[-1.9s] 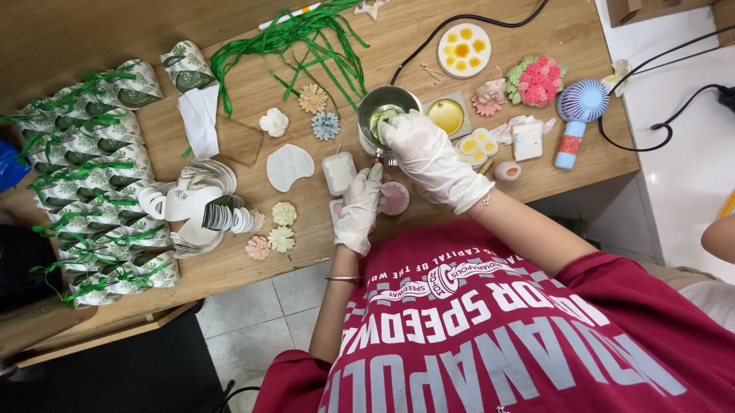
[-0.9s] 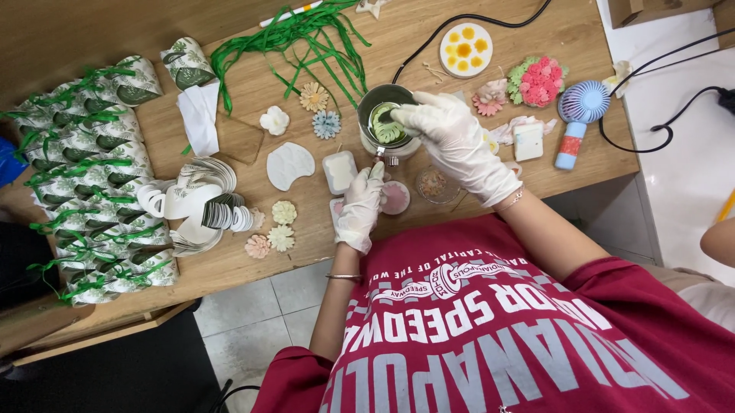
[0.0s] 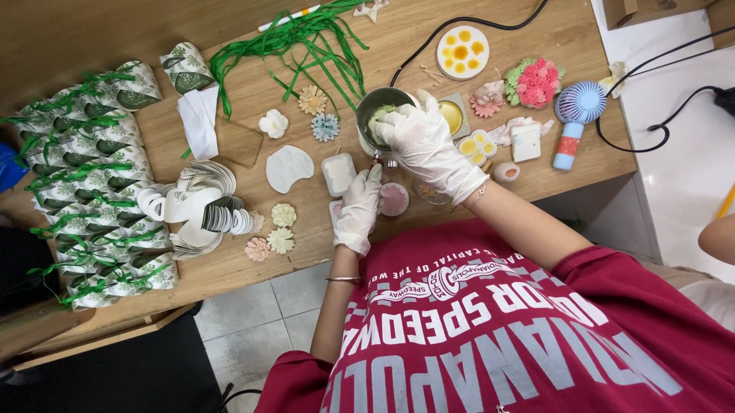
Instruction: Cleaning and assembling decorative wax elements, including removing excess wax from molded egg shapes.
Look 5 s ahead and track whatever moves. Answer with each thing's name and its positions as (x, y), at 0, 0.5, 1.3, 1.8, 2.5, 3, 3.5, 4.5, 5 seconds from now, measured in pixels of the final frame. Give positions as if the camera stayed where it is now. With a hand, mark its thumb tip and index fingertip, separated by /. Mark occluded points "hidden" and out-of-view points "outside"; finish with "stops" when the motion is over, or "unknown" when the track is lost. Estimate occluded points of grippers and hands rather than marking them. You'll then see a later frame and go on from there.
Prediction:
right hand: (385, 146)/(374, 129) (394, 143)/(382, 126) (397, 136)/(382, 122) (398, 137)/(386, 120) (396, 130)/(386, 121) (416, 114)/(395, 97) (408, 99)/(405, 89) (410, 121)/(406, 108) (402, 116)/(388, 104)

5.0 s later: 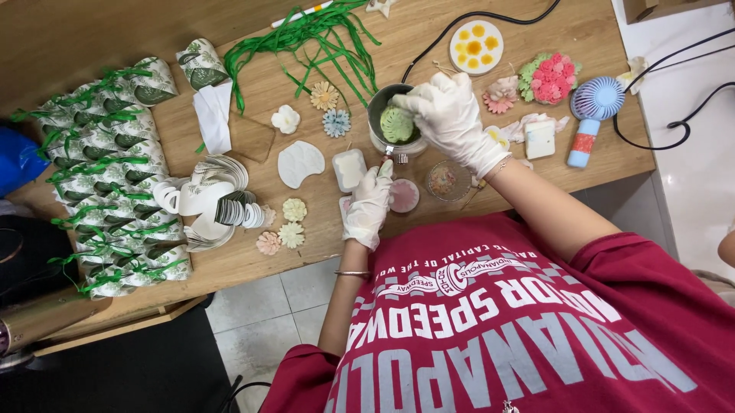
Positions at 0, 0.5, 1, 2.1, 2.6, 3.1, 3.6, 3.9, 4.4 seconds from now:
metal spoon: (416, 110) (420, 102) (402, 118) (399, 110) (386, 111) (394, 118) hidden hidden hidden
right hand: (411, 112)/(397, 101) (429, 91)/(425, 87) (409, 123)/(400, 106) (411, 121)/(403, 111) (404, 116)/(391, 107) (413, 118)/(400, 118) (405, 112)/(406, 115) (397, 115)/(401, 118) (393, 124)/(401, 123)

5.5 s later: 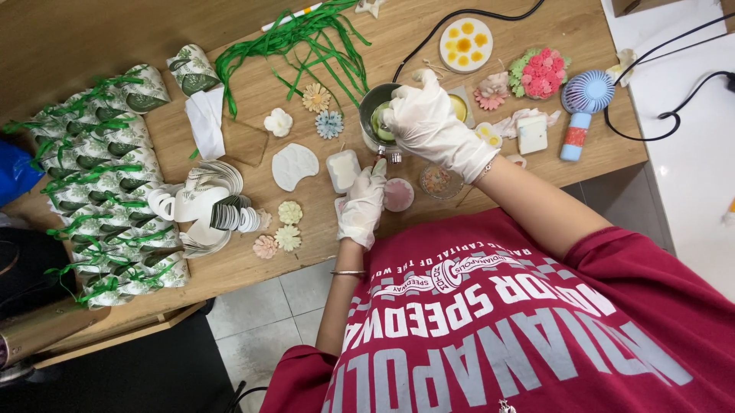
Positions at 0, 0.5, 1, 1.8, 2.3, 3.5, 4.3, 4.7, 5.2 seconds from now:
blue handheld fan: (586, 102) (586, 102) (586, 102) (586, 102) (559, 93) (551, 195) (430, 240) (419, 236) (414, 236)
metal spoon: hidden (390, 103) (412, 102) (428, 123) stops
green wax flower: (384, 120) (392, 120) (403, 132) stops
left hand: (383, 168)/(385, 175) (385, 165)/(386, 169) (371, 190)/(337, 183) (345, 243)/(325, 236) (335, 224)/(324, 220) (385, 212)/(380, 212) (393, 222)/(387, 219) (389, 224)/(406, 203) (395, 223)/(412, 200)
right hand: (394, 124)/(392, 118) (400, 106)/(396, 91) (406, 125)/(419, 88) (468, 89)/(459, 84) (552, 104)/(560, 92) (543, 204)/(530, 203) (441, 257)/(446, 229) (435, 244)/(431, 223) (431, 244)/(427, 226)

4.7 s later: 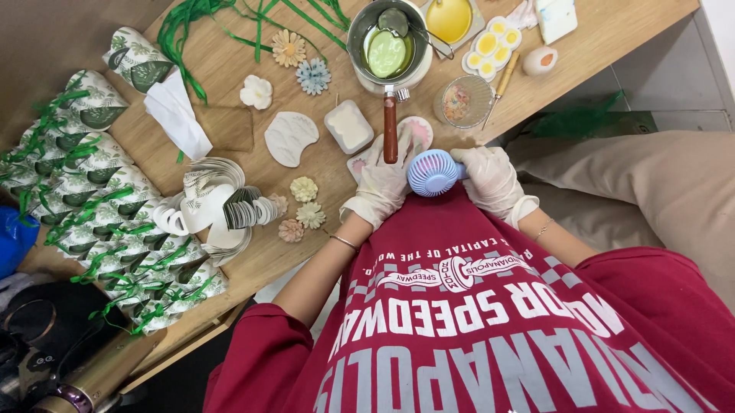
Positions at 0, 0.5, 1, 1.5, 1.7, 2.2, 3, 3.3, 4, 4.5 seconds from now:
blue handheld fan: (444, 172) (438, 174) (441, 173) (441, 172) (441, 172) (441, 174) (443, 173) (443, 172) (393, 149) (380, 151)
left hand: (407, 169)/(419, 140) (412, 167)/(424, 135) (416, 171)/(424, 134) (413, 181)/(411, 136) (412, 180)/(410, 137) (413, 185)/(405, 137) (383, 157)/(342, 118) (381, 155)/(344, 119) (367, 164)/(333, 121) (366, 147)/(332, 106)
right hand: (464, 176)/(453, 156) (460, 178)/(449, 161) (459, 174)/(454, 161) (462, 172)/(456, 161) (462, 171)/(457, 161) (461, 173)/(456, 161) (462, 176)/(455, 163) (460, 175)/(454, 162) (400, 165)/(399, 141) (386, 170)/(384, 149)

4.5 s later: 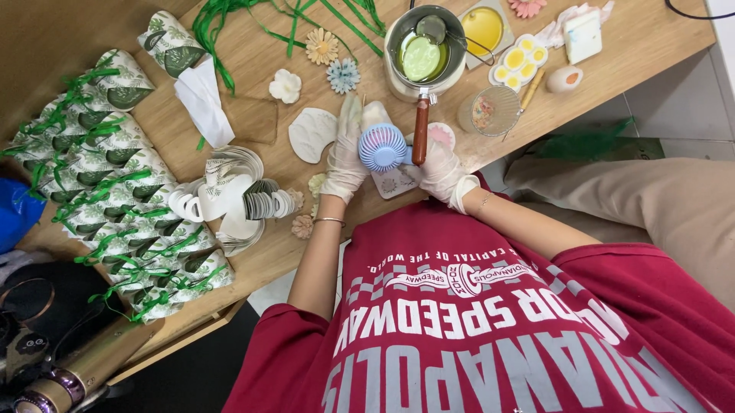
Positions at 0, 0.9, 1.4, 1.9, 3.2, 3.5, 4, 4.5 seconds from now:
blue handheld fan: (392, 150) (393, 165) (395, 164) (395, 165) (436, 167) (463, 171) stops
left hand: (382, 144)/(354, 100) (364, 127)/(358, 90) (371, 114)/(365, 84) (380, 124)/(366, 85) (380, 141)/(346, 92) (430, 173)/(414, 118) (429, 145)/(436, 105) (429, 148)/(435, 117)
right hand: (402, 169)/(402, 147) (405, 179)/(406, 162) (407, 178)/(404, 155) (409, 180)/(406, 153) (445, 181)/(450, 158) (468, 188)/(474, 167) stops

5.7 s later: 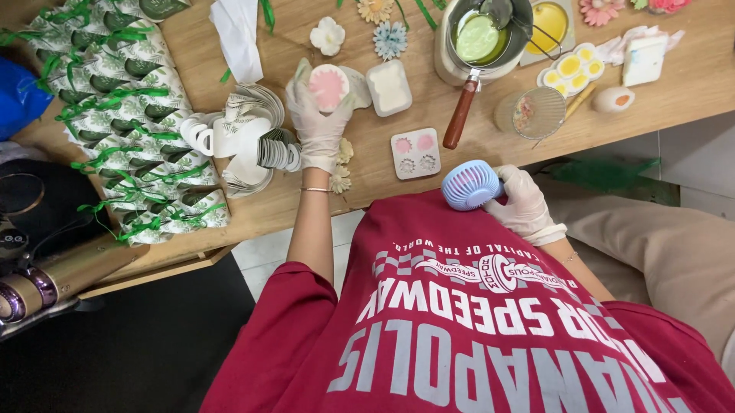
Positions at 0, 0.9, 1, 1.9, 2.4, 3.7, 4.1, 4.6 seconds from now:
blue handheld fan: (479, 187) (493, 188) (496, 188) (542, 181) (623, 155) outside outside outside
round mold with pink wax: (327, 87) outside outside outside stops
glass cup with wax scraps: (531, 114) (531, 114) (531, 114) (531, 114) (531, 114) (547, 114) (522, 184) (378, 169)
left hand: (355, 98)/(307, 62) outside outside (531, 153)/(537, 157) (561, 164)/(565, 161) (607, 126)/(563, 80) (576, 198)/(540, 151) (424, 167)/(375, 153)
right hand: (483, 200)/(488, 177) (490, 205)/(499, 183) (492, 207)/(503, 184) (543, 199)/(559, 172) (615, 177)/(643, 155) outside outside outside

